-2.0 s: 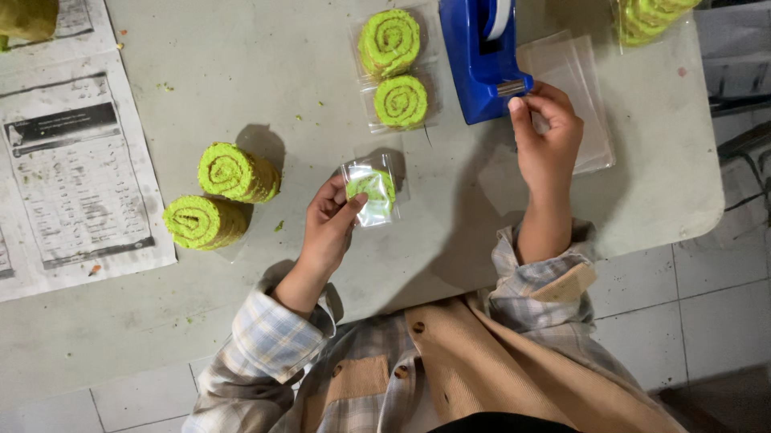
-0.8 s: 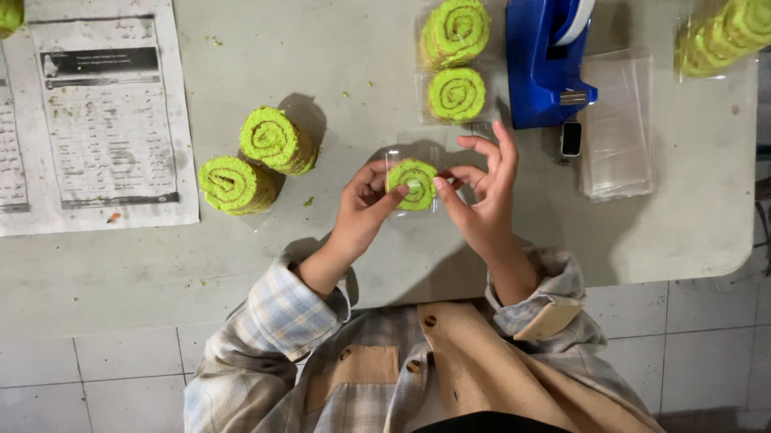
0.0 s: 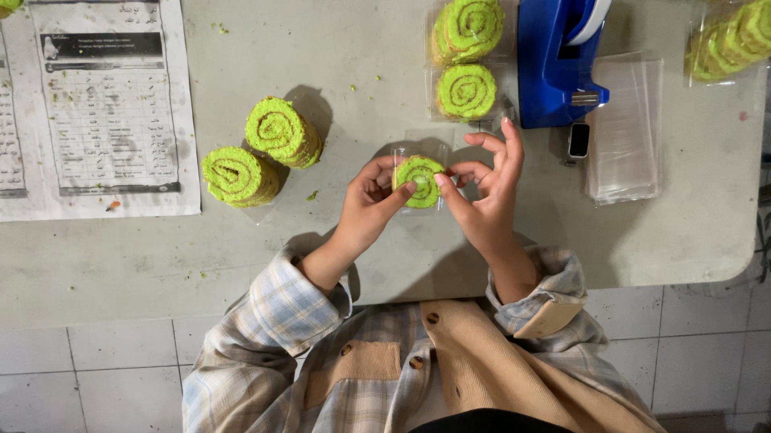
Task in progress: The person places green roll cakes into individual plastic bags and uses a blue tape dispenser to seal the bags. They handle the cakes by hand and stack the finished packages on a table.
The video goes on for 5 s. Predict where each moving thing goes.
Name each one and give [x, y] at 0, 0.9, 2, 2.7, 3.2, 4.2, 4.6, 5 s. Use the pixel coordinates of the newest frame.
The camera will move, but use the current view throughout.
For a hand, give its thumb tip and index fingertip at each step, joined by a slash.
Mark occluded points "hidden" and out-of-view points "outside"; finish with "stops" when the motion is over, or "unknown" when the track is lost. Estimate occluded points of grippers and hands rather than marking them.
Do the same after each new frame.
wrapped green roll cake slice: [419, 182] [408, 177] [407, 176] [407, 176] [408, 175] [425, 198] [431, 189] [476, 85]
left hand: [415, 185]/[410, 158] [408, 179]/[401, 154] [408, 177]/[397, 156] [409, 177]/[398, 156] [410, 179]/[397, 156] [424, 202]/[414, 170] [423, 194]/[419, 155] [428, 124]/[419, 86]
right hand: [440, 177]/[513, 120] [430, 186]/[426, 183] [422, 181]/[418, 174] [417, 178]/[419, 170] [415, 177]/[422, 169] [431, 165]/[481, 134] [440, 180]/[448, 147] [510, 83]/[531, 67]

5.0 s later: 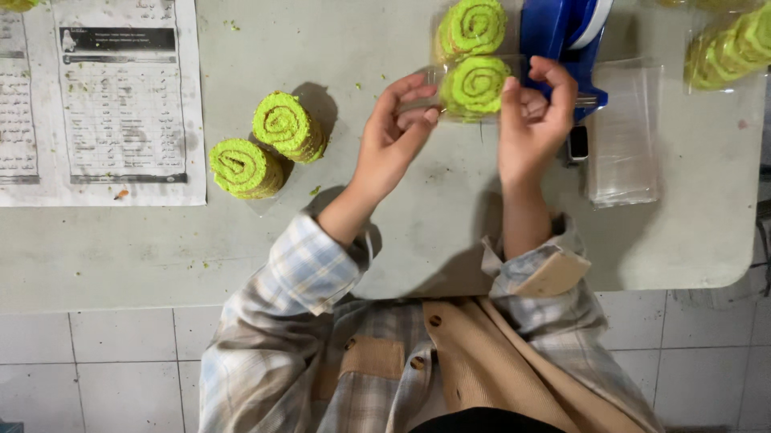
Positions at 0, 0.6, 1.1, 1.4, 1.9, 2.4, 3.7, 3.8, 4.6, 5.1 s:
wrapped green roll cake slice: [478, 84] [472, 83] [477, 81] [476, 82] [473, 93] [470, 98] [469, 91] [467, 89] [460, 91] [457, 92]
left hand: [430, 120]/[422, 83] [436, 120]/[425, 80] [420, 94]/[424, 78] [440, 95]/[435, 84] [445, 109]/[430, 92] [461, 100]/[416, 92] [464, 92]/[423, 81] [462, 89]/[421, 81] [456, 87]/[421, 80] [464, 90]/[427, 85]
right hand: [511, 83]/[532, 67] [461, 117]/[469, 77] [515, 99]/[532, 70] [513, 94]/[517, 76] [499, 107]/[513, 84] [498, 95]/[513, 80] [485, 87]/[503, 65] [482, 87]/[503, 65] [468, 87]/[498, 64] [462, 96]/[494, 83]

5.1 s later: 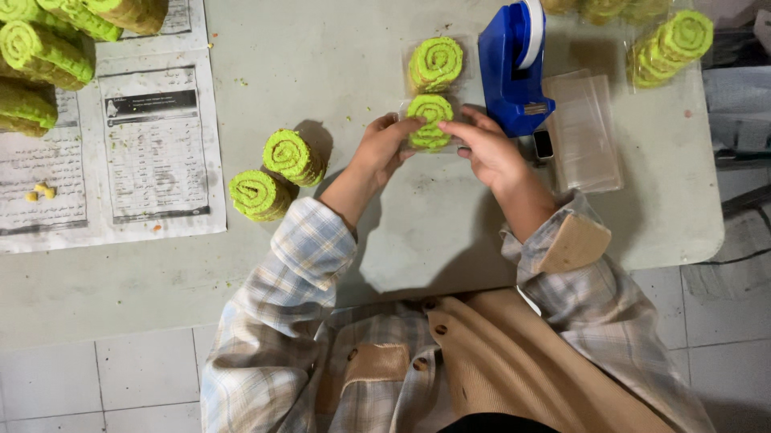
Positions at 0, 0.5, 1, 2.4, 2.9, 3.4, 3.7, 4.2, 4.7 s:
wrapped green roll cake slice: [430, 117] [433, 124] [432, 139] [472, 150] [487, 159] [525, 163] [593, 147] [639, 108] [643, 41]
stack of wrapped green cake slices: [429, 123] [432, 131] [432, 144] [467, 153] [484, 161] [522, 165] [587, 150] [633, 113] [637, 47]
left hand: [432, 114]/[405, 114] [431, 128]/[415, 124] [433, 142]/[408, 130] [476, 189]/[438, 106] [486, 195]/[480, 103] [523, 194]/[523, 122] [586, 179]/[586, 80] [655, 103]/[624, 38] [653, 12]/[583, 29]
right hand: [434, 119]/[463, 106] [440, 134]/[469, 114] [436, 149]/[464, 112] [486, 146]/[477, 131] [497, 162]/[497, 125] [537, 167]/[533, 131] [600, 154]/[597, 125] [640, 115]/[628, 106] [645, 57]/[610, 66]

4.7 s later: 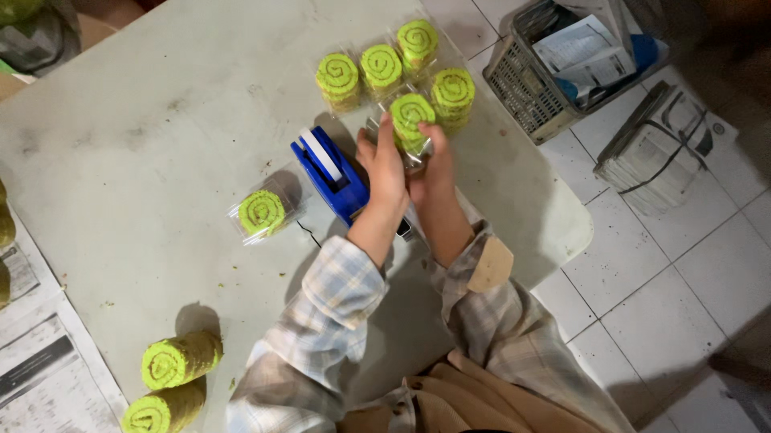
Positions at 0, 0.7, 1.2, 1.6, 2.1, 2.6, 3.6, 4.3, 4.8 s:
left hand: [391, 111]/[363, 126] [377, 105]/[363, 118] [381, 113]/[364, 123] [399, 117]/[369, 120] [379, 116]/[369, 115] [371, 113]/[384, 109] [393, 143]/[377, 134] [257, 335]/[293, 292] [249, 364]/[277, 324]
right hand: [424, 122]/[412, 128] [408, 96]/[417, 105] [398, 105]/[426, 119] [417, 144]/[441, 110] [403, 137]/[408, 105] [403, 136]/[401, 109] [409, 144]/[408, 119] [337, 421]/[313, 328] [404, 238]/[411, 209]

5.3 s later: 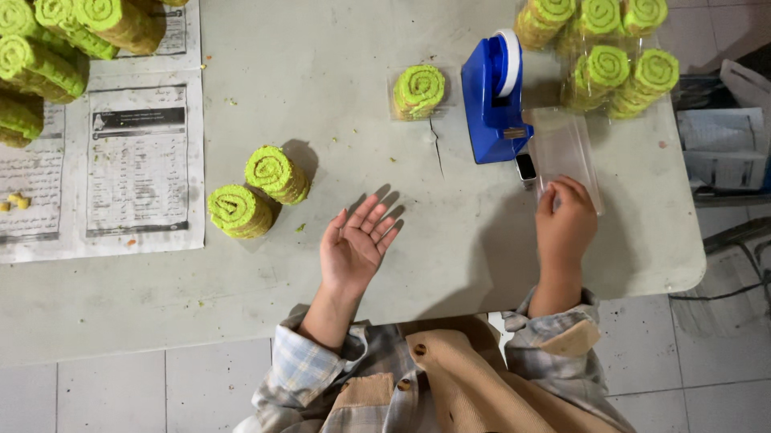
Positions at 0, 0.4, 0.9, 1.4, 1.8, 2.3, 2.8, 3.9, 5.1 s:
green roll cake slice: [269, 168] [269, 168] [269, 168] [269, 168] [269, 168] [269, 168] [272, 174] [379, 213] hidden
clear plastic wrapper: [563, 168] [510, 223] [394, 232] [369, 230] [368, 241] [360, 247] [358, 253] [374, 226] hidden
left hand: [341, 214]/[375, 198] [363, 216]/[394, 203] [349, 229]/[363, 200] [343, 216]/[355, 189] [340, 215]/[354, 190] [323, 217]/[355, 200] [315, 219]/[350, 209] [328, 177]/[390, 181] unknown
right hand: [550, 190]/[551, 185] [498, 212]/[499, 211] [412, 231]/[405, 229] [401, 244]/[394, 237] [408, 240]/[398, 234] [294, 214]/[302, 149] [269, 196]/[258, 132] [373, 238]/[403, 155] [388, 254]/[381, 248]

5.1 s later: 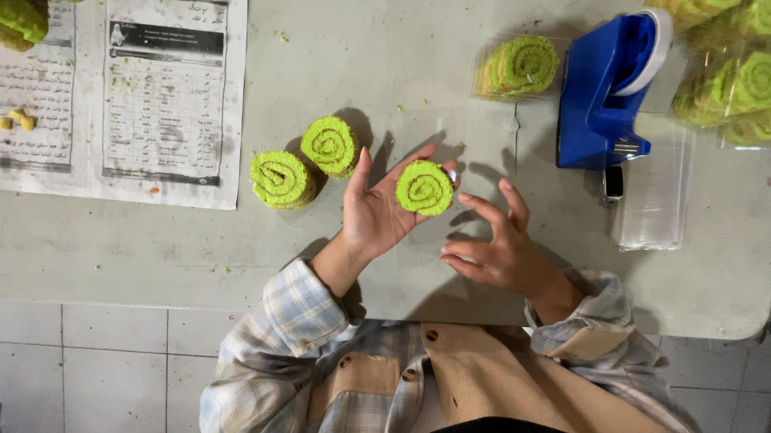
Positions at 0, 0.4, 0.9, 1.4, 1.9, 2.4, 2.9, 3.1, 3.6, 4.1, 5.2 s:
green roll cake slice: hidden [447, 211] [441, 202] [446, 201] [453, 196] [465, 198] [459, 203] [457, 200] [442, 199] [443, 193] [457, 199]
clear plastic wrapper: hidden [447, 213] [446, 202] [446, 186] [453, 184] [466, 189] [461, 198] [460, 196] [453, 191] [463, 185] [459, 197]
right hand: [444, 257]/[441, 252] [468, 213]/[473, 211] [463, 213]/[507, 156] [455, 207]/[456, 195] [463, 201]/[460, 191] [478, 189]/[473, 178] [467, 197]/[469, 190] [464, 196]/[465, 189] [493, 185]/[465, 163] [506, 220]/[513, 145] [445, 225]/[489, 169]

